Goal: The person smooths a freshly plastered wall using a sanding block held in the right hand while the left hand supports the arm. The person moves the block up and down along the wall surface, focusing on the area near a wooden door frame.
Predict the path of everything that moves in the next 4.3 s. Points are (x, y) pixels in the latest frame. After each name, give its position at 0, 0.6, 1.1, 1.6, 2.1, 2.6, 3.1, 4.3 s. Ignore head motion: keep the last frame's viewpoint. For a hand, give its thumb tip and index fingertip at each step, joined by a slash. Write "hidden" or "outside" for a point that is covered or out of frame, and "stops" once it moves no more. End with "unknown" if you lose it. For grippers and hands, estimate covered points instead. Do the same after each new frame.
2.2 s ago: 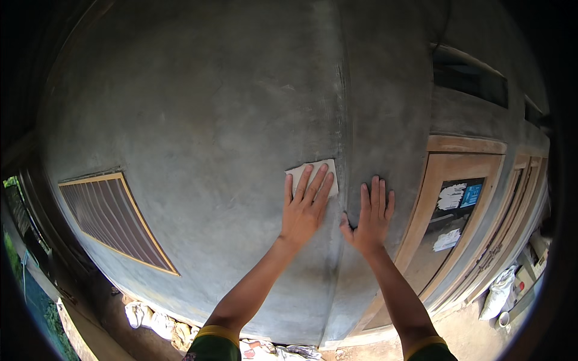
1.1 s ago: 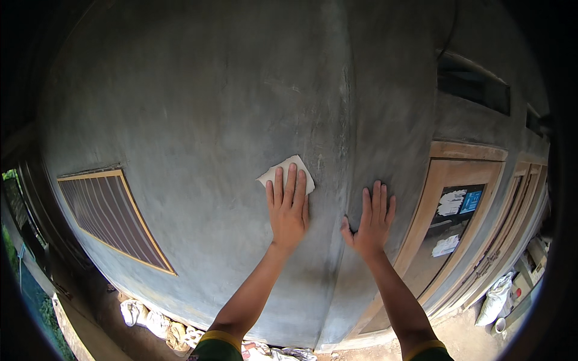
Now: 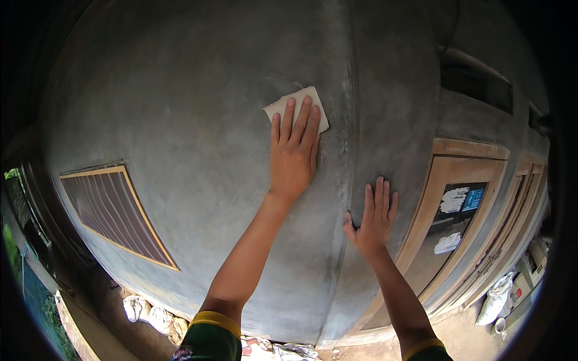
folded sandpaper sheet: (297, 111) (280, 149) (266, 98) (263, 73) (285, 132) (285, 192) (259, 194) (237, 156)
left hand: (311, 146)/(312, 120) (297, 156)/(295, 129) (285, 127)/(283, 99) (277, 108)/(280, 81) (299, 156)/(302, 131) (301, 202)/(301, 180) (276, 197)/(272, 174) (254, 160)/(242, 136)

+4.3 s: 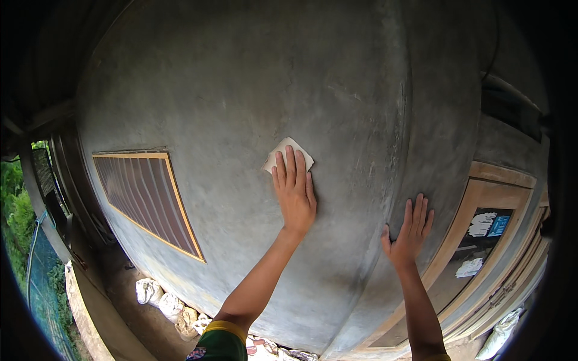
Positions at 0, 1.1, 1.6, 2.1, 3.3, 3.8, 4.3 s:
folded sandpaper sheet: (288, 158) (276, 115) (324, 150) (320, 309) (374, 297) (405, 231) (420, 218)
left hand: (304, 164)/(295, 139) (296, 132)/(289, 106) (335, 173)/(340, 150) (312, 311)/(318, 308) (351, 292)/(354, 267) (389, 259)/(374, 231) (393, 261)/(380, 235)
right hand: (389, 226)/(410, 200) (388, 226)/(408, 200) (383, 227)/(403, 200) (339, 316)/(352, 280) (372, 312)/(376, 295) (386, 236)/(402, 216) (399, 227)/(415, 205)

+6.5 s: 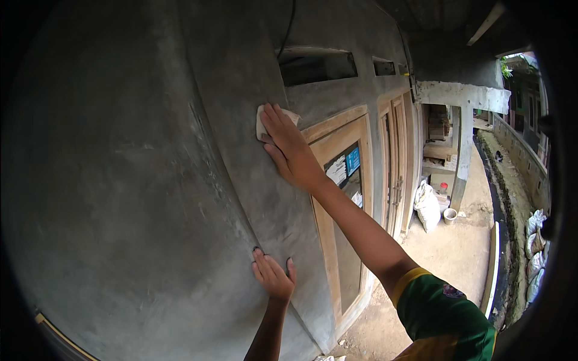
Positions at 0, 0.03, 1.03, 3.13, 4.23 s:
folded sandpaper sheet: (275, 124) (280, 128) (281, 129) (280, 253) (261, 229)
left hand: (290, 260)/(264, 253) (290, 260)/(264, 253) (280, 240)/(245, 226) (250, 297)/(227, 275) (277, 242)/(255, 225)
right hand: (269, 146)/(267, 114) (271, 148)/(269, 115) (273, 153)/(269, 119) (292, 269)/(279, 258) (283, 222)/(291, 184)

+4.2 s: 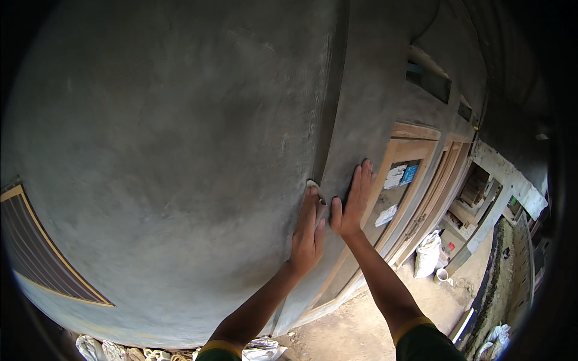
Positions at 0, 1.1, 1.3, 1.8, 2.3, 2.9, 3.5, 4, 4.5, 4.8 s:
folded sandpaper sheet: (315, 193) (322, 198) (333, 145) (339, 142) (332, 157) (331, 134) (345, 105) (339, 149) (331, 163) (335, 150)
left hand: (322, 213)/(313, 186) (332, 210)/(322, 178) (335, 195)/(325, 162) (341, 177)/(339, 141) (341, 186)/(333, 166) (341, 171)/(344, 150) (347, 151)/(347, 125) (341, 172)/(340, 143) (336, 172)/(333, 143) (342, 173)/(337, 141)

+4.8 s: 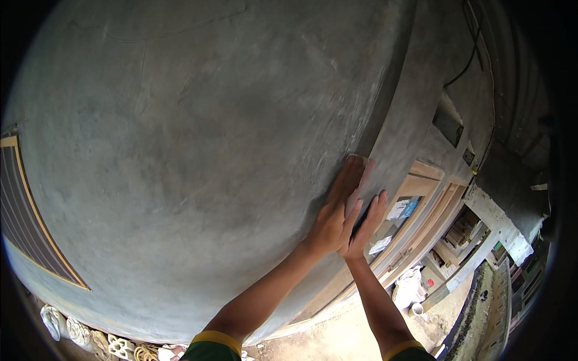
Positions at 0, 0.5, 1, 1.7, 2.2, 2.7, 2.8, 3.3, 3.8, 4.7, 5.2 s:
folded sandpaper sheet: (359, 175) (342, 203) (350, 195) (349, 194) (360, 169) (376, 130) (376, 137) (364, 159) (376, 129) (399, 80) (405, 67)
left hand: (361, 199)/(363, 167) (352, 216)/(353, 184) (352, 219)/(355, 192) (354, 213)/(355, 185) (362, 194)/(363, 162) (370, 176)/(375, 140) (369, 179)/(376, 142) (375, 181)/(371, 141) (378, 157)/(382, 119) (392, 126)/(396, 88) (400, 112)/(405, 73)

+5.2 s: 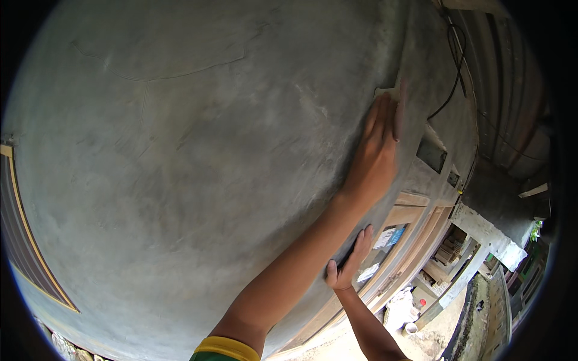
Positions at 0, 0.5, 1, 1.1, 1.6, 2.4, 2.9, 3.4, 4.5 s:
folded sandpaper sheet: (391, 106) (389, 114) (388, 113) (392, 102) (386, 117) (370, 142) (361, 156) (359, 178) (383, 101)
left hand: (385, 149)/(390, 112) (381, 149)/(391, 108) (385, 135)/(401, 90) (383, 132)/(401, 89) (378, 147)/(379, 122) (366, 169)/(366, 153) (358, 189)/(357, 170) (368, 186)/(369, 148) (387, 126)/(394, 91)
right hand: (329, 260)/(364, 231) (328, 261)/(363, 231) (328, 261)/(361, 231) (328, 261)/(361, 231) (325, 260)/(359, 231) (321, 259)/(354, 230) (322, 259)/(355, 230) (324, 259)/(357, 229) (317, 260)/(349, 232)

